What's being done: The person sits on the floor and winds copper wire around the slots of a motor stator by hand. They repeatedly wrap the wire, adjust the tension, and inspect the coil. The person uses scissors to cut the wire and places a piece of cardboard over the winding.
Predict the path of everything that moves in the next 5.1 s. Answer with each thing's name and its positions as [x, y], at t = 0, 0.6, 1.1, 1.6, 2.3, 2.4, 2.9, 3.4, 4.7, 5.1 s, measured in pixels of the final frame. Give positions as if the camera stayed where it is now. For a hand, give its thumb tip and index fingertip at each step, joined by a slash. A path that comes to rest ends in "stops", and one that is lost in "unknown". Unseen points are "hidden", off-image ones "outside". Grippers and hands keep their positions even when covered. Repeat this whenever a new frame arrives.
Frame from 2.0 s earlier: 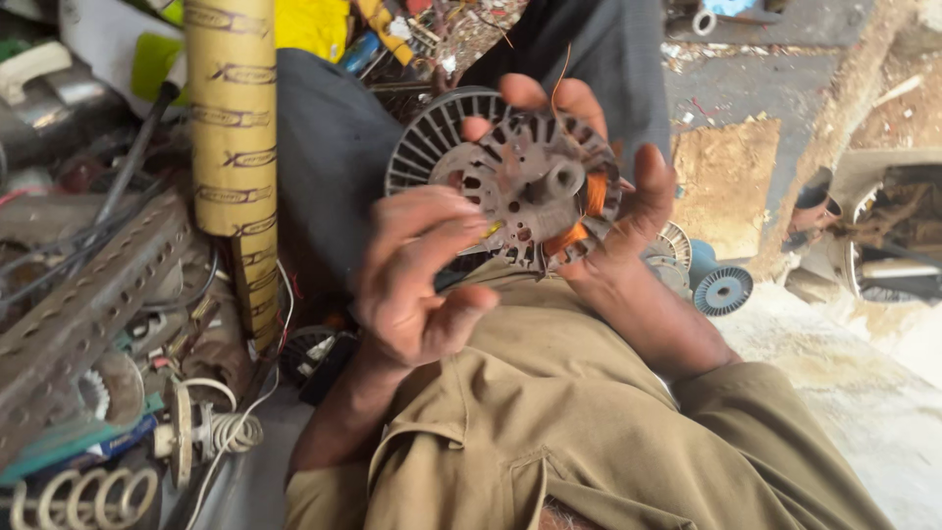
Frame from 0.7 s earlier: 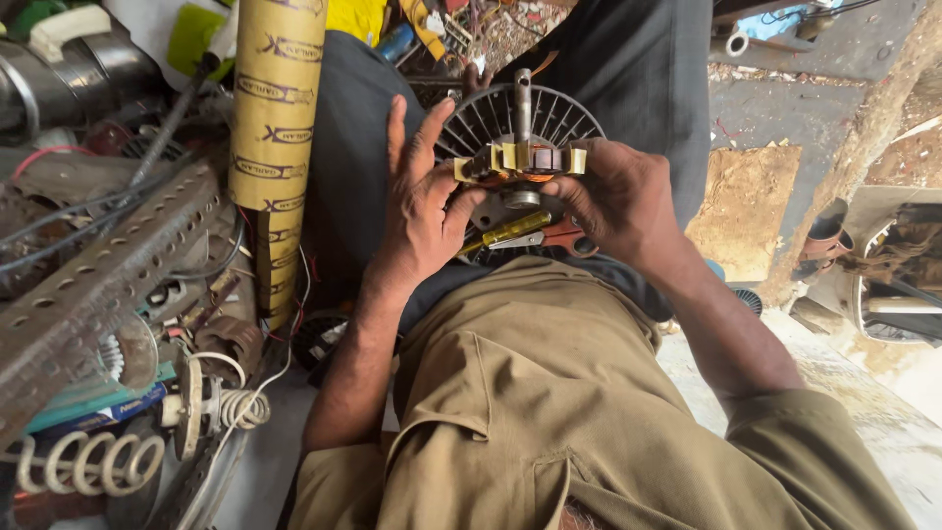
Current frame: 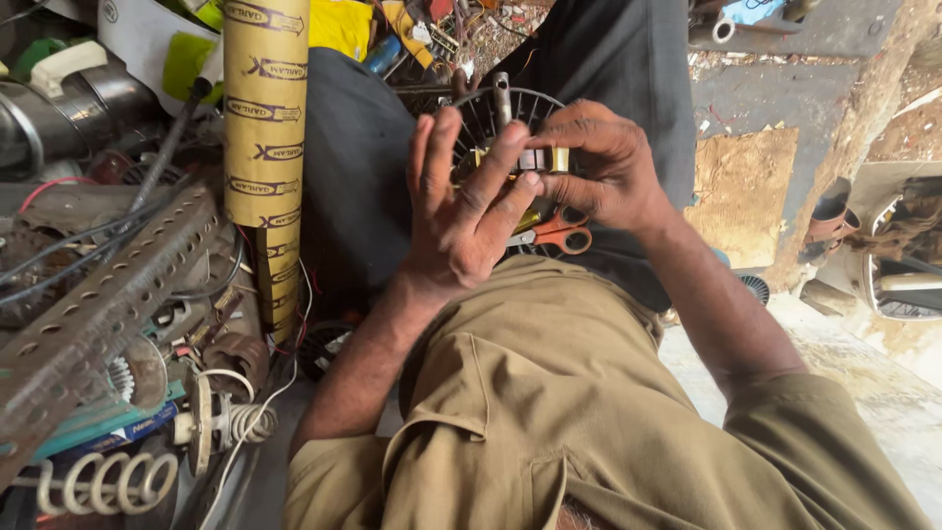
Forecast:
motor stator with metal shaft: [518, 159] [525, 161] [509, 160] [520, 164] [524, 165] [536, 173] [536, 167] [519, 164] stops
thin copper wire strand: hidden hidden hidden hidden hidden hidden [580, 36] hidden [578, 14] [556, 39]
left hand: [524, 181]/[531, 162] [510, 176]/[508, 161] [550, 108]/[541, 100] [551, 96]/[525, 94] [527, 176]/[529, 158] [549, 128]/[534, 116] [532, 194]/[532, 176] [523, 197]/[525, 175] [525, 162]/[522, 153] [528, 179]/[525, 164]
right hand: [539, 182]/[540, 140] [560, 164]/[528, 142] [568, 160]/[571, 157] [574, 53]/[575, 48] [573, 52]/[575, 46] [573, 34]/[574, 33] [592, 115]/[596, 101] [594, 166]/[591, 156] [593, 108]/[595, 92] [598, 186]/[591, 183]

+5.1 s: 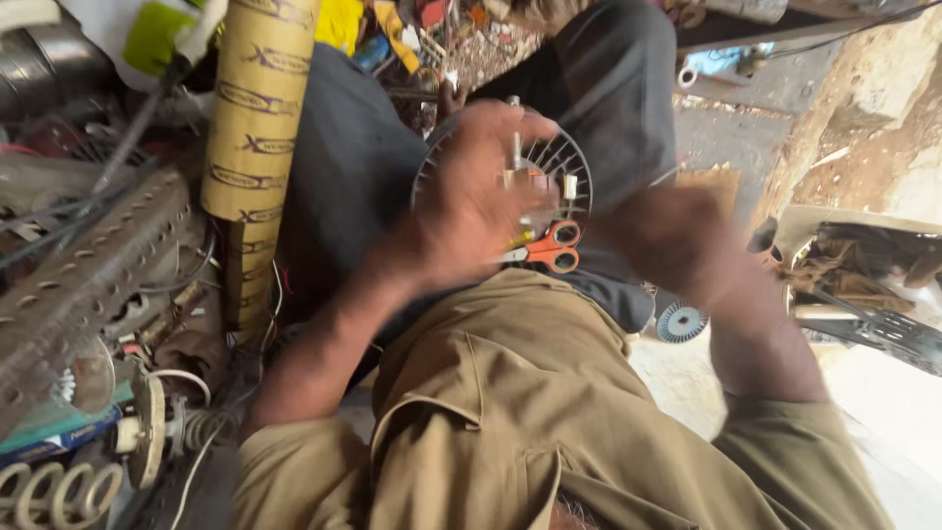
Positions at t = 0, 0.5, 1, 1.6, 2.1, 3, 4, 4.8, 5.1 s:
motor stator with metal shaft: [524, 184] [517, 191] [495, 191] [520, 190] [526, 196] [521, 192] [523, 194] [531, 188] [532, 182]
thin copper wire strand: [552, 67] [525, 96] [540, 84] hidden hidden hidden hidden hidden hidden
left hand: [527, 198]/[524, 183] [535, 161]/[535, 142] [542, 126]/[536, 121] [555, 177]/[551, 158] [549, 218]/[552, 189] [579, 242]/[568, 223] [483, 215]/[478, 187] [589, 120]/[551, 115] [513, 203]/[520, 193]
right hand: [581, 209]/[575, 206] [560, 244]/[555, 233] [554, 198]/[558, 191] [625, 149]/[644, 138] [690, 178]/[710, 158] [694, 103]/[729, 76] [576, 67]/[609, 11] [585, 114]/[579, 102] [591, 205]/[591, 196]

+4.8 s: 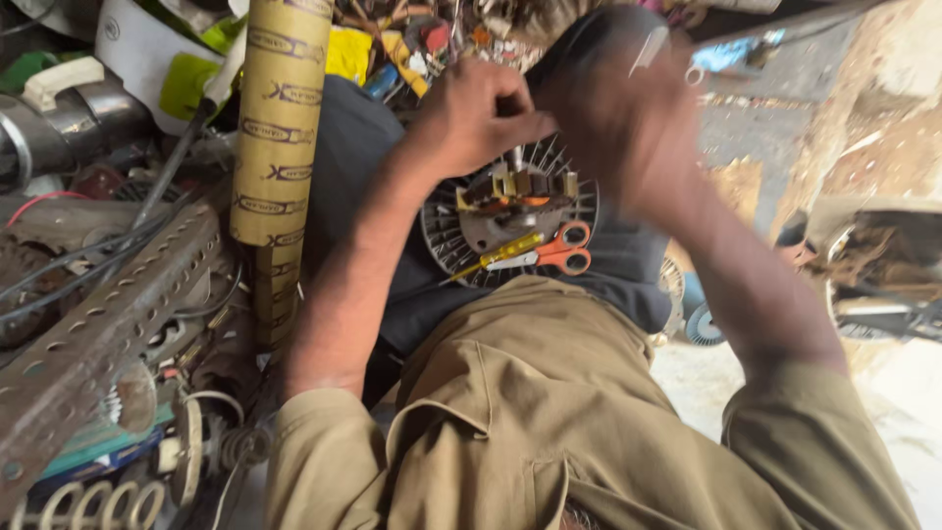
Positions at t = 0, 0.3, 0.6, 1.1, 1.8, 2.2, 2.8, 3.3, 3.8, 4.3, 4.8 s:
thin copper wire strand: hidden hidden hidden [545, 64] hidden hidden hidden hidden [581, 141] hidden hidden
left hand: [567, 119]/[531, 118] [500, 205]/[506, 195] [544, 116]/[517, 117] [515, 191]/[521, 189] [539, 128]/[510, 117] [524, 213]/[529, 193] [517, 216]/[520, 194] [494, 225]/[504, 213] [505, 121]/[507, 116] [534, 132]/[511, 121] [506, 158]/[509, 147]
right hand: [564, 113]/[556, 102] [580, 201]/[579, 193] [539, 127]/[537, 117] [545, 129]/[539, 115] [553, 121]/[555, 118] [576, 184]/[576, 172] [565, 155]/[565, 150] [584, 206]/[585, 194] [553, 253]/[544, 241] [543, 117]/[548, 103] [555, 109]/[551, 98]

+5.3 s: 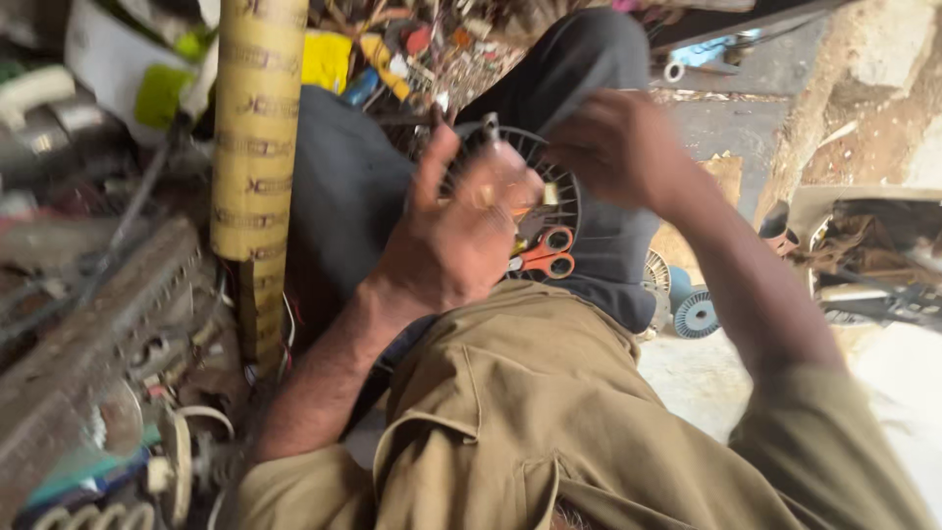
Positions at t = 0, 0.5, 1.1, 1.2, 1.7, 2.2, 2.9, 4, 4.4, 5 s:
motor stator with metal shaft: [508, 194] [506, 199] [495, 233] [486, 236] [492, 170] [480, 195] [482, 200] [483, 201] [492, 191] [483, 193]
thin copper wire strand: hidden [549, 131] [551, 101] [551, 96] [553, 70] [547, 142] [522, 85] [530, 129] hidden hidden
left hand: [499, 231]/[499, 217] [476, 224]/[480, 212] [456, 219]/[459, 208] [495, 179]/[476, 169] [474, 198]/[482, 170] [470, 178]/[477, 170] [485, 238]/[474, 233] [496, 165]/[502, 157] [502, 146]/[493, 141] [501, 149]/[475, 142]
right hand: [547, 164]/[549, 145] [547, 283]/[540, 268] [490, 161]/[494, 157] [484, 158]/[498, 148] [567, 207]/[555, 183] [517, 231]/[517, 231] [527, 176]/[525, 167] [534, 254]/[544, 252] [517, 107]/[518, 106] [496, 132]/[498, 116]

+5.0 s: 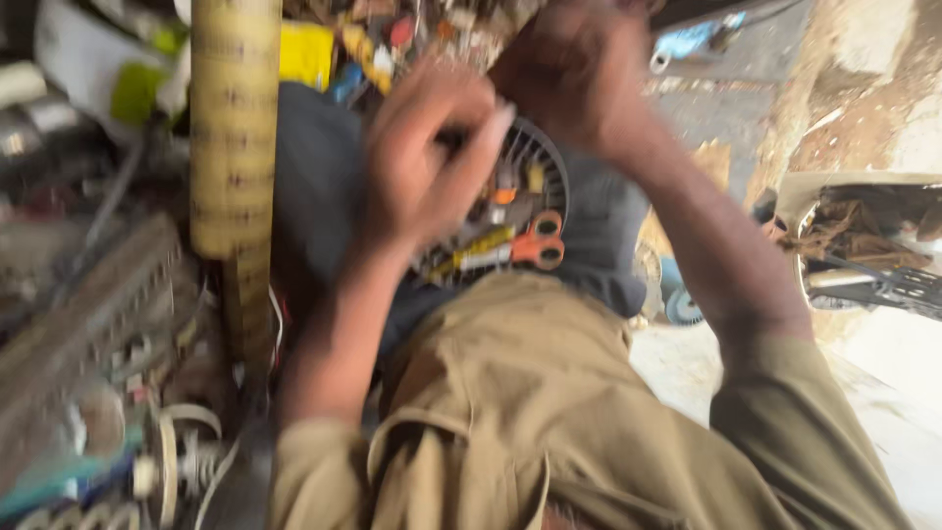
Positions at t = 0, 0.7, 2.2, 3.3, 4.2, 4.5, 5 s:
thin copper wire strand: hidden hidden [567, 188] [516, 107] [553, 88] [567, 81] [537, 95]
left hand: [524, 138]/[497, 130] [536, 117]/[513, 105] [516, 209]/[525, 196] [494, 188]/[497, 172] [520, 140]/[510, 127] [503, 159]/[502, 153] [515, 135]/[510, 129]
right hand: [517, 120]/[521, 104] [545, 107]/[550, 96] [560, 194]/[575, 181] [552, 273]/[533, 265] [534, 97]/[542, 92] [558, 265]/[538, 248] [539, 205]/[542, 195]

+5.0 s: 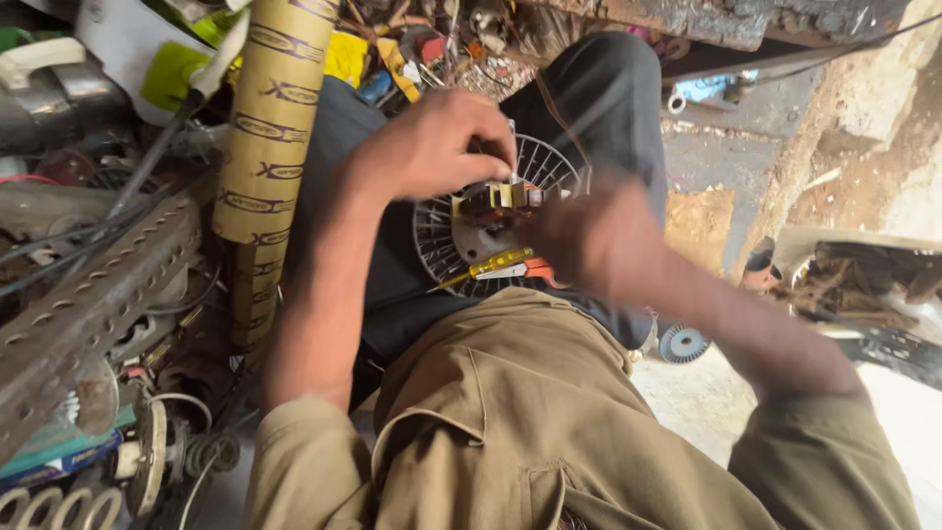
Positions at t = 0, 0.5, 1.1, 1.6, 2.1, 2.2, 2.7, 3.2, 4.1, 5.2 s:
motor stator with metal shaft: [503, 200] [511, 205] [512, 205] [535, 208] [518, 194] [529, 196] [521, 195] [527, 192] [521, 196] [530, 198]
thin copper wire strand: [556, 115] hidden hidden [565, 73] hidden hidden hidden [575, 122] hidden [569, 82]
left hand: [534, 154]/[528, 147] [550, 139]/[526, 127] [552, 135]/[534, 122] [536, 193]/[537, 185] [523, 233]/[516, 227] [531, 187]/[528, 182] [518, 227]/[510, 218] [516, 212]/[527, 208] [543, 136]/[528, 133] [519, 218]/[523, 209]
right hand: [550, 223]/[553, 214] [562, 162]/[559, 149] [551, 114]/[564, 113] [562, 148]/[567, 139] [563, 177]/[565, 164] [553, 136]/[552, 124] [573, 173]/[578, 170] [575, 253]/[570, 231] [555, 138]/[553, 129] [560, 155]/[565, 142]

